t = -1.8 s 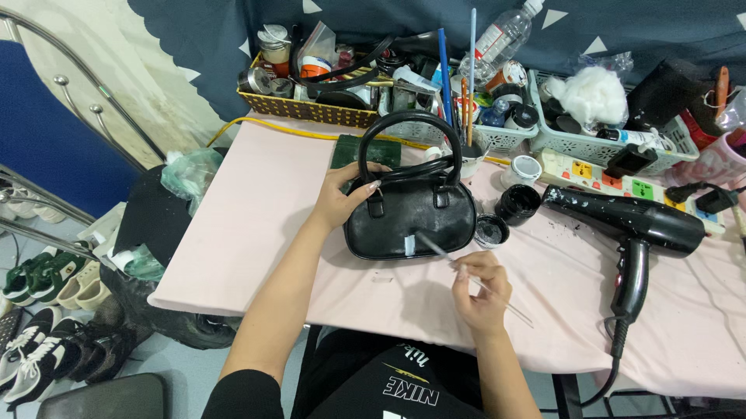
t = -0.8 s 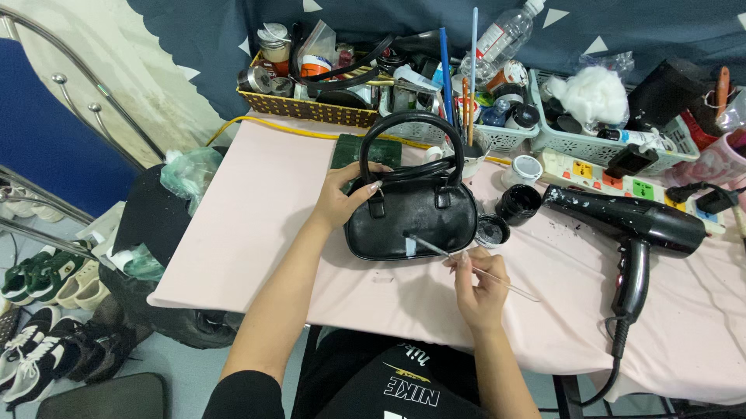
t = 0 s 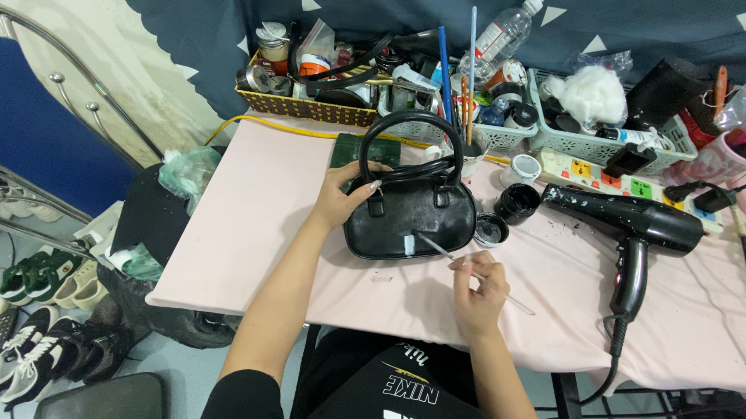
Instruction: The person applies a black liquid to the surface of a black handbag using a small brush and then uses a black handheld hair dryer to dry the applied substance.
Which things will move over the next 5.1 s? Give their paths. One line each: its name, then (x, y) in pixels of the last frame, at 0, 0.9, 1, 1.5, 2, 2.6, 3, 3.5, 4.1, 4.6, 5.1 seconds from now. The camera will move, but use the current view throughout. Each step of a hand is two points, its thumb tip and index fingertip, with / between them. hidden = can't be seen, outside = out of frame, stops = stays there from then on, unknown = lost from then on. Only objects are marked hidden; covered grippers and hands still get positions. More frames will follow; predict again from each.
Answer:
small thin paintbrush: (473, 272) (480, 279) (471, 271) (479, 275) (472, 222) (466, 200) (470, 199) (469, 194) stops
left hand: (375, 186)/(381, 171) (374, 187)/(381, 171) (375, 186)/(381, 170) (375, 186)/(382, 170) (370, 174)/(376, 162) stops
right hand: (468, 263)/(476, 271) (467, 264)/(474, 272) (464, 264)/(471, 269) (469, 261)/(476, 266) (460, 219)/(470, 220) (448, 198)/(466, 196) (447, 202)/(464, 205) (450, 192)/(466, 192) stops

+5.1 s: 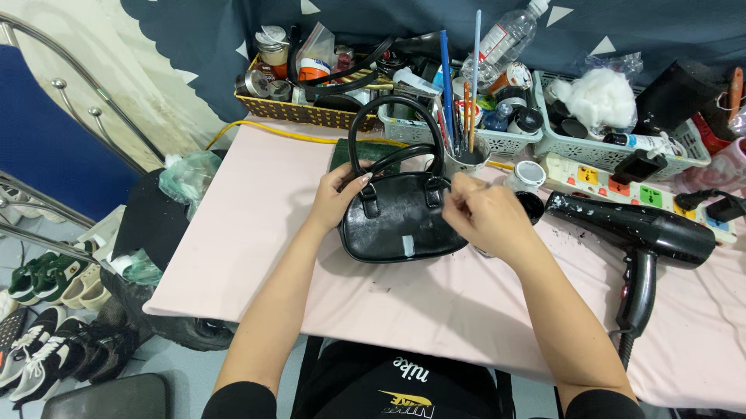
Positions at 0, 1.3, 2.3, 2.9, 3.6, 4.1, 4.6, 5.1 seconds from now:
small thin paintbrush: (462, 201) (460, 204) (466, 205) (467, 197) (580, 172) (552, 163) (572, 189) (479, 246)
right hand: (447, 199)/(463, 201) (436, 208)/(453, 209) (451, 205)/(465, 204) (449, 198)/(466, 199) (574, 161)/(590, 167) (538, 164)/(552, 168) (545, 187)/(559, 194) (462, 240)/(476, 243)

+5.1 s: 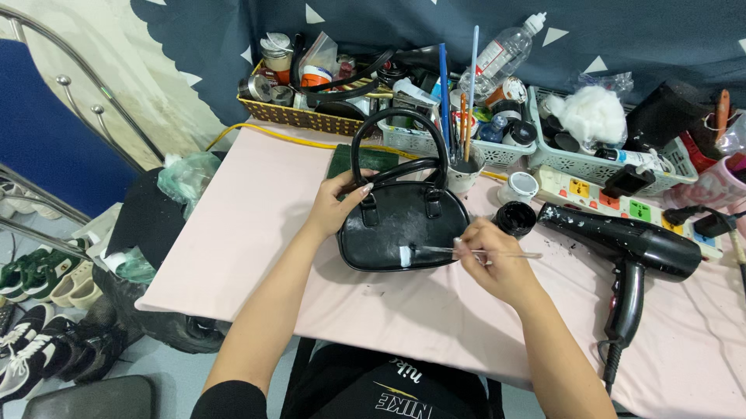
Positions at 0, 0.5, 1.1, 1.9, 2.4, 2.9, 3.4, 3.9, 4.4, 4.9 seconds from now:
small thin paintbrush: (476, 251) (475, 253) (466, 252) (468, 256) (460, 258) (461, 259) (458, 262) (459, 262) (462, 261) (490, 242)
right hand: (458, 245)/(472, 249) (453, 247)/(469, 248) (453, 251)/(465, 252) (451, 252)/(463, 252) (446, 256)/(459, 255) (449, 257)/(459, 258) (443, 260)/(456, 259) (443, 259)/(457, 260) (445, 257)/(460, 259) (486, 231)/(496, 244)

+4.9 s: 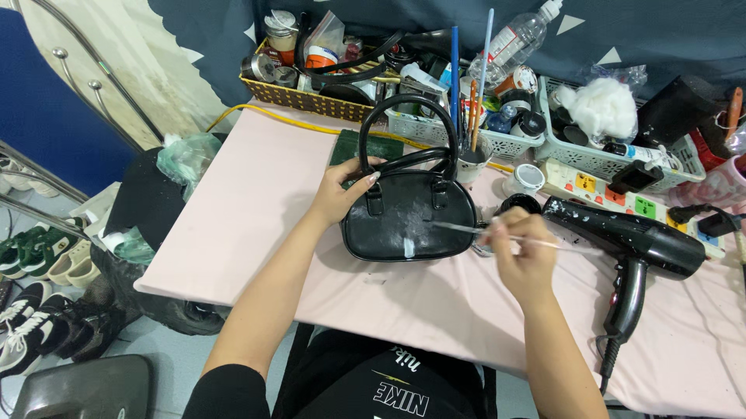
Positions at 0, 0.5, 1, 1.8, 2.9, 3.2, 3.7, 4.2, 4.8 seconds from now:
small thin paintbrush: (499, 235) (494, 252) (491, 255) (470, 263) (475, 263) stops
right hand: (495, 224)/(505, 237) (470, 235)/(478, 250) (466, 234)/(473, 249) (458, 244)/(468, 257) (458, 242)/(467, 257) (465, 238)/(474, 253) stops

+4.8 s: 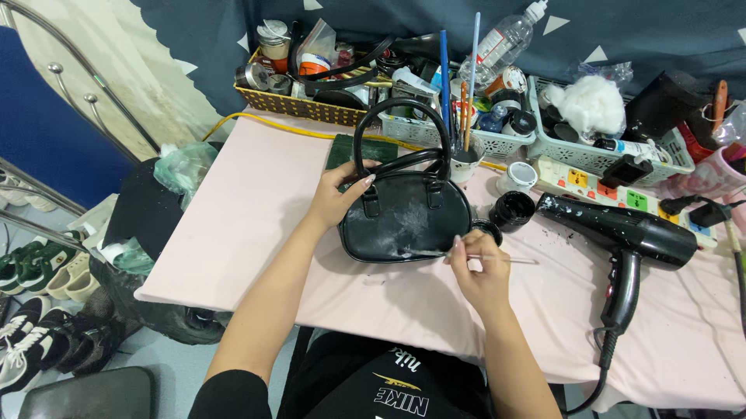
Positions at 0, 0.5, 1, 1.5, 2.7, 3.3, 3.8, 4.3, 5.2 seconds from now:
small thin paintbrush: (473, 257) (474, 262) (471, 262) (473, 261) (462, 291) (476, 297) (469, 294) (467, 290) (568, 269)
right hand: (462, 241)/(471, 255) (459, 244)/(468, 258) (459, 244)/(468, 258) (461, 244)/(469, 257) (442, 275)/(461, 284) (447, 278)/(463, 289) (444, 279)/(460, 286) (449, 275)/(465, 284) (559, 257)/(569, 263)

